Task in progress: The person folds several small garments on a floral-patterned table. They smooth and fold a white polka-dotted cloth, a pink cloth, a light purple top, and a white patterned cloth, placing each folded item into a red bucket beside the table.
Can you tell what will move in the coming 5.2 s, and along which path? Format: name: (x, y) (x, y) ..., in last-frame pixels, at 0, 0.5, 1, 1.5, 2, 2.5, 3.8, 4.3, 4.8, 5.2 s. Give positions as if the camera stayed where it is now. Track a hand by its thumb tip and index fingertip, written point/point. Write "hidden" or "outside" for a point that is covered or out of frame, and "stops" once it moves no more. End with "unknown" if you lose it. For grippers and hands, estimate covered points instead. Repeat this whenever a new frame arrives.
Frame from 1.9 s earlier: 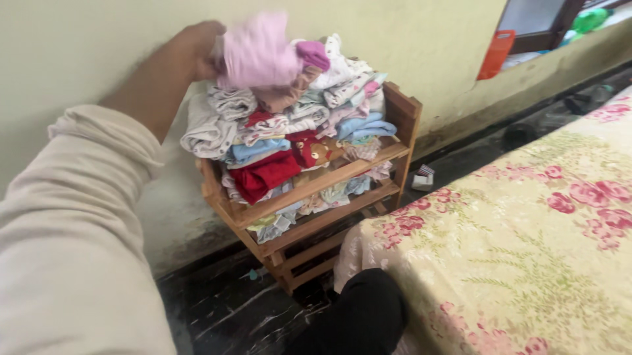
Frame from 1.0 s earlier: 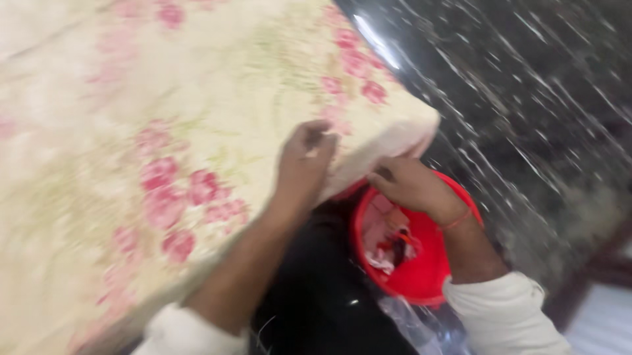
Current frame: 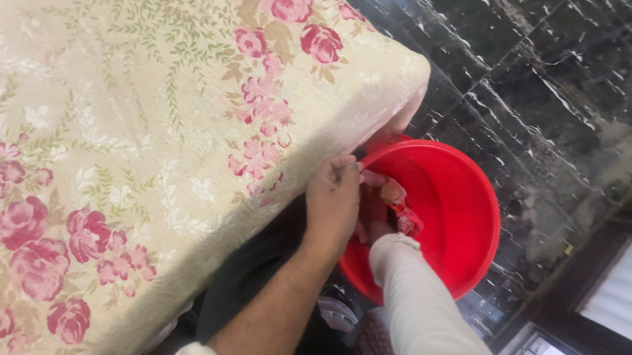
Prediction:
white patterned baby pants with blue cuffs: hidden (432, 210) (428, 221) hidden hidden hidden hidden (406, 222) (440, 213) (481, 206)
pale pinkish-white cloth: hidden (471, 192) (462, 209) (423, 223) (422, 210) (439, 194) hidden hidden hidden hidden
orange cloth with strings: hidden (386, 215) hidden hidden hidden hidden hidden (429, 207) (461, 198) (539, 216)
left hand: (354, 165)/(357, 162) (355, 160)/(359, 156) (357, 160)/(359, 155) (357, 158)/(361, 154) (358, 157)/(360, 153) (364, 157)/(366, 155) (364, 159)/(368, 156) (370, 159)/(373, 157) (399, 192)/(389, 170) (410, 210)/(405, 201)
right hand: (353, 191)/(356, 193) (448, 177)/(434, 173) (466, 202)/(460, 191) (438, 208)/(435, 204) (457, 203)/(462, 199) (484, 197)/(479, 193) (364, 225)/(361, 225) (423, 229)/(424, 209) (490, 206)/(478, 191) (555, 215)/(543, 198)

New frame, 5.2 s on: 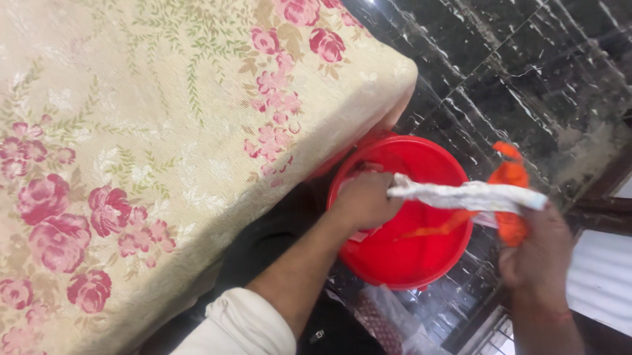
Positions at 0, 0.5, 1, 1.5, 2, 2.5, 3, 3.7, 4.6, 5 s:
white patterned baby pants with blue cuffs: (464, 195) (272, 180) outside outside outside outside outside outside outside outside
left hand: (400, 197)/(395, 190) (146, 148)/(239, 116) outside outside outside outside outside outside outside outside
right hand: (529, 204)/(519, 190) (412, 197)/(415, 178) outside/(18, 154) outside outside outside outside outside (5, 201)/outside outside

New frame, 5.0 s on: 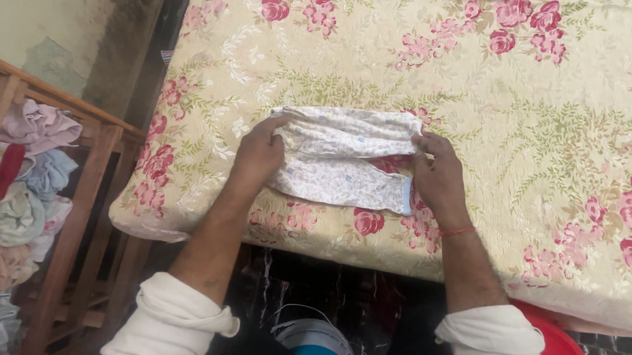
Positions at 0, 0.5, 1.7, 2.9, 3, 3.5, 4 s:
white patterned baby pants with blue cuffs: (341, 158) (339, 159) (336, 149) (333, 156) (332, 154) (333, 143) (332, 145)
left hand: (276, 137)/(282, 119) (290, 157)/(274, 131) (278, 182)/(280, 174) (263, 150)/(256, 146) (261, 140)/(257, 137) (262, 118)/(243, 115) (264, 119)/(259, 118)
right hand: (418, 154)/(413, 141) (390, 165)/(395, 156) (372, 200)/(370, 195) (395, 190)/(398, 188) (399, 178)/(398, 175) (411, 135)/(429, 138) (413, 137)/(414, 133)

